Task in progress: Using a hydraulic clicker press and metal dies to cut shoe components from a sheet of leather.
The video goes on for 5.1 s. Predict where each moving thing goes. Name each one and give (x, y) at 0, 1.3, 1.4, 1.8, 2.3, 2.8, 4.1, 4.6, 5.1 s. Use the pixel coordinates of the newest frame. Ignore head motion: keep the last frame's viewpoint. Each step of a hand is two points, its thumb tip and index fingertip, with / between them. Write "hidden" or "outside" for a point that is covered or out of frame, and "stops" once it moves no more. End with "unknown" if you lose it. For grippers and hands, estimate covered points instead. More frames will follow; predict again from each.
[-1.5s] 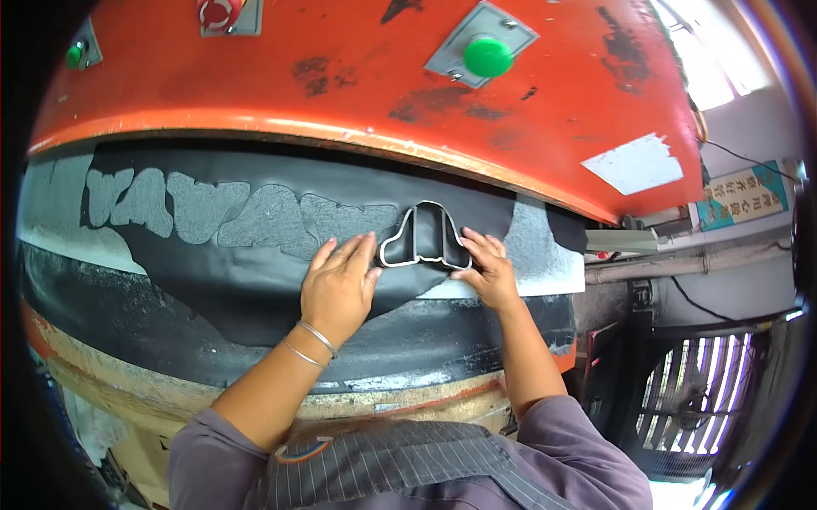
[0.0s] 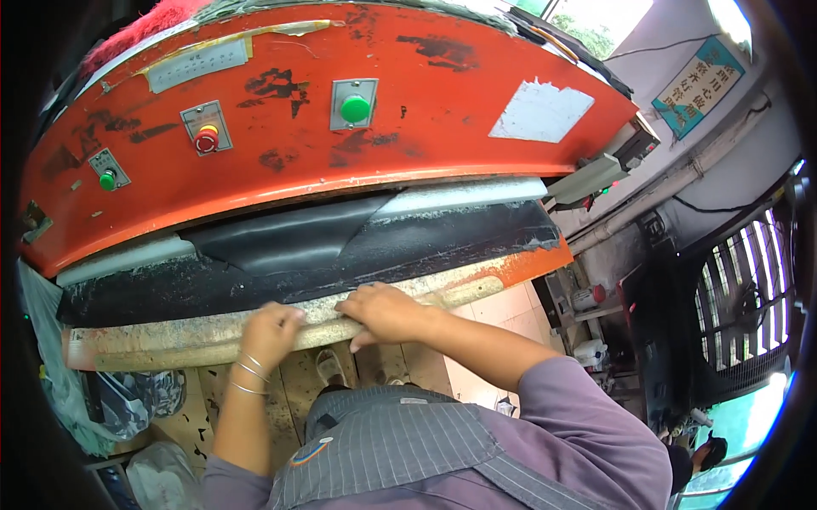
metal cutting die: hidden (397, 166) (396, 168) (398, 170) (403, 166) (402, 167) (404, 166) (402, 191) (387, 307)
left hand: (300, 314)/(295, 322) (333, 255)/(332, 229) (333, 255)/(332, 229) (329, 250)/(330, 227) (361, 189)/(351, 155) (364, 191)/(358, 158) (333, 321)/(329, 321) (389, 341)/(384, 340) (365, 299)/(363, 282)
right hand: (354, 344)/(347, 313) (416, 158)/(422, 167) (417, 162)/(423, 173) (415, 168)/(424, 176) (413, 205)/(419, 164) (416, 205)/(419, 162) (377, 326)/(371, 309) (398, 223)/(392, 177) (395, 339)/(392, 292)

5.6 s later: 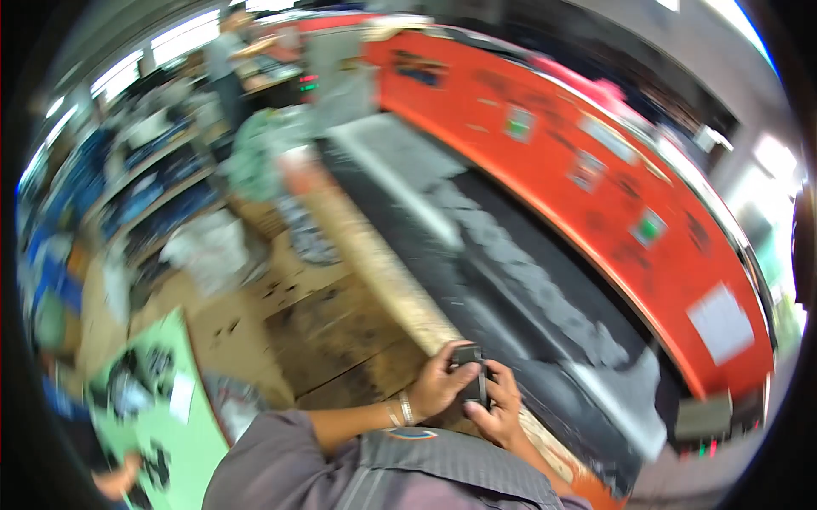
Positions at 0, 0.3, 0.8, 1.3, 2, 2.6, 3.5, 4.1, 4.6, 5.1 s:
metal cutting die: (470, 375) (397, 389) (367, 360) (541, 368) (539, 402) stops
black leather offcut: hidden hidden hidden hidden (488, 300) (484, 278) (490, 270) (503, 276) (504, 280) (472, 240)
left hand: (477, 366)/(477, 346) (389, 382)/(391, 362) (284, 377)/(298, 374) (132, 403)/(119, 402) (448, 216)/(450, 205) (449, 200)/(441, 191) (454, 152)/(450, 156) (483, 194)/(486, 179) (533, 280)/(529, 260) (492, 307)/(468, 289)
right hand: (464, 408)/(472, 380) (399, 431)/(400, 403) (361, 394)/(372, 377) (523, 388)/(544, 380) (559, 340)/(578, 328) (573, 312)/(580, 315) (605, 313)/(621, 323) (575, 304)/(587, 303) (585, 289)/(598, 290) (597, 306)/(614, 310)

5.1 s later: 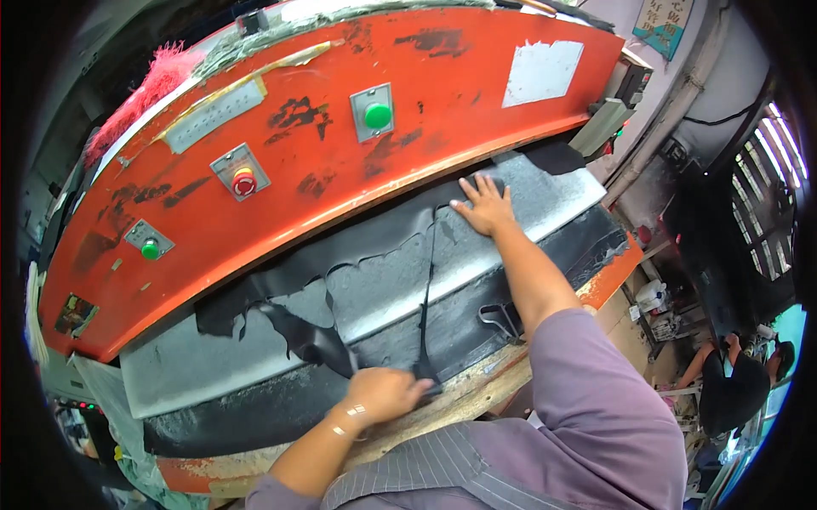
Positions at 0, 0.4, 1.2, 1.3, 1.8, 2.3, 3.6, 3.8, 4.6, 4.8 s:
metal cutting die: (500, 321) (500, 321) (500, 321) (500, 321) (500, 321) (500, 321) (500, 321) (500, 321) (516, 321) (529, 335)
large black leather sheet: (345, 249) (334, 268) (357, 271) (377, 254) (343, 252) (343, 252) (339, 262) (340, 276) (350, 280) (337, 296)
black leather offcut: (325, 347) outside outside hidden hidden (73, 156) (80, 252) stops
left hand: (432, 386)/(397, 397) outside unknown
right hand: (455, 206)/(466, 180) (477, 206)/(487, 184) (304, 333)/(288, 302) (318, 323)/(303, 291) (316, 375)/(297, 344) (414, 383)/(402, 353) (461, 236)/(477, 229) (494, 214)/(518, 207) (533, 300)/(539, 279) (567, 308)/(557, 288)

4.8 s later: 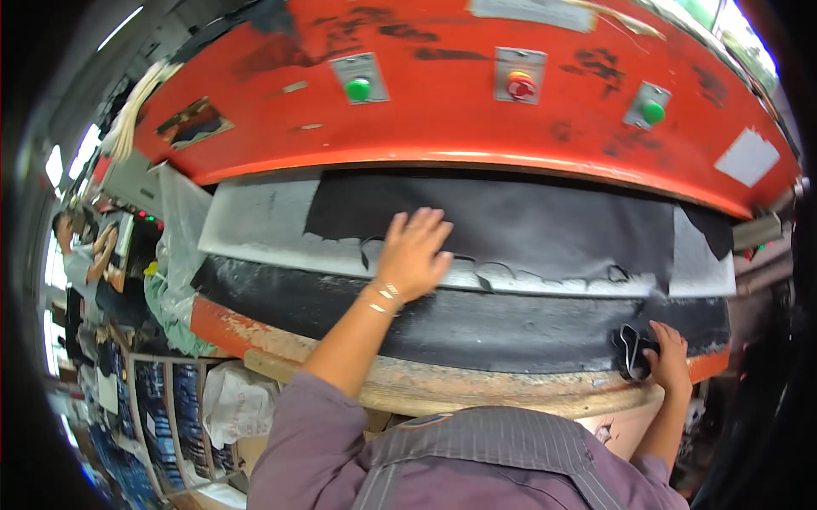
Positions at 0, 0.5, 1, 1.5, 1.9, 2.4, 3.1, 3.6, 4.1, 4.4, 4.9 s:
metal cutting die: (634, 351) (594, 345) (339, 213) (342, 210) (341, 209) (340, 219) (321, 218) (307, 217) (369, 199) (399, 213) (393, 216)
left hand: (446, 255)/(446, 225) (326, 222)/(320, 207) (319, 235)/(307, 207) (320, 239)/(309, 210) (311, 240)/(306, 211) (329, 196)/(334, 192) (334, 349)/(332, 351) (347, 353)/(337, 354) (340, 258)/(337, 235) (374, 227)/(363, 194) (368, 236)/(351, 199)
right hand: (650, 352)/(653, 330) (618, 336)/(620, 317) (363, 206)/(384, 204) (377, 241)/(382, 207) (371, 237)/(375, 205) (580, 170)/(598, 151) (620, 120)/(636, 87) (322, 211)/(311, 203) (394, 172)/(396, 160) (425, 209)/(449, 191) (407, 250)/(425, 218)

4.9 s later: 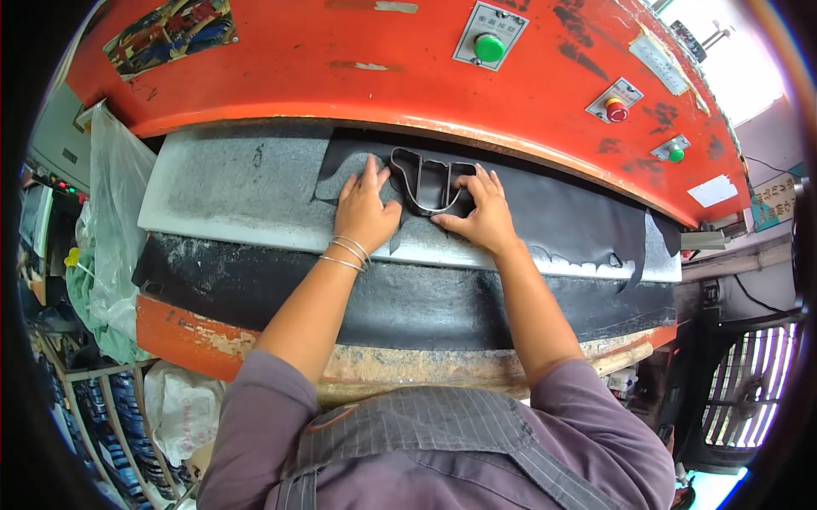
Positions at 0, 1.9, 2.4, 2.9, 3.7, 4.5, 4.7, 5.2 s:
metal cutting die: (431, 181) (432, 188) (485, 187) (489, 195) (522, 169) (516, 203) (514, 210) (512, 222)
left hand: (388, 202)/(368, 155) (397, 296)/(386, 282) (427, 213)/(434, 172) (428, 222)/(430, 175) (446, 74)/(437, 79) (456, 308)/(448, 309) (480, 327)/(470, 329) (505, 354)/(489, 361)
right hand: (437, 221)/(457, 187) (405, 173)/(396, 167) (493, 176)/(502, 167) (501, 233)/(516, 196) (675, 141)/(695, 143) (473, 330)/(467, 308) (507, 307)/(495, 295) (496, 199)/(492, 198)

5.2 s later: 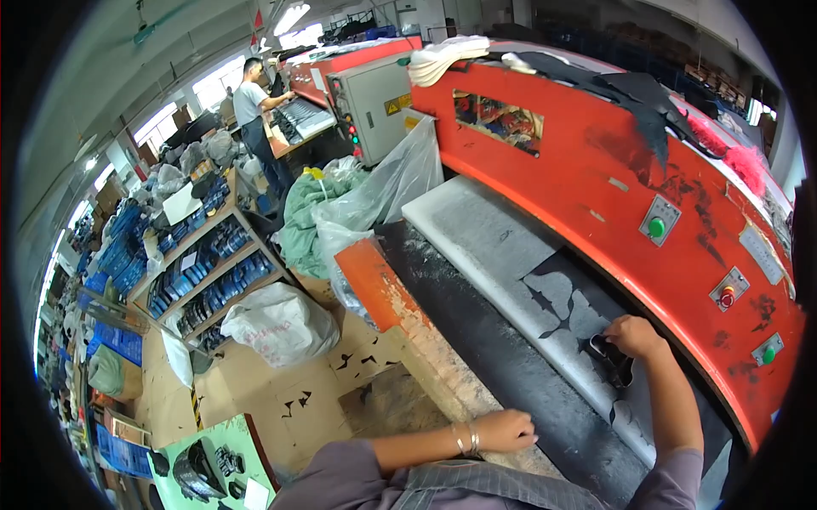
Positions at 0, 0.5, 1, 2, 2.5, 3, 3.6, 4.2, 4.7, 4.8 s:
metal cutting die: (613, 360) (629, 356) (628, 361) (664, 322) (664, 322) (633, 351) (645, 390) (648, 394) (671, 364) (671, 364)
left hand: (536, 442)/(520, 443) (586, 340)/(594, 320) (594, 356)/(609, 323) (592, 278)/(580, 279) (542, 383)/(536, 380) (578, 370)/(592, 353) (605, 396)/(626, 365) (604, 401)/(624, 374) (608, 222)/(604, 227) (603, 203)/(597, 214)
right hand: (613, 340)/(611, 338) (642, 365)/(638, 375) (608, 386)/(637, 376) (649, 350)/(660, 339) (545, 405)/(554, 395) (607, 330)/(606, 329) (647, 414)/(657, 407) (634, 434)/(657, 416) (731, 357)/(743, 355) (738, 350)/(744, 352)

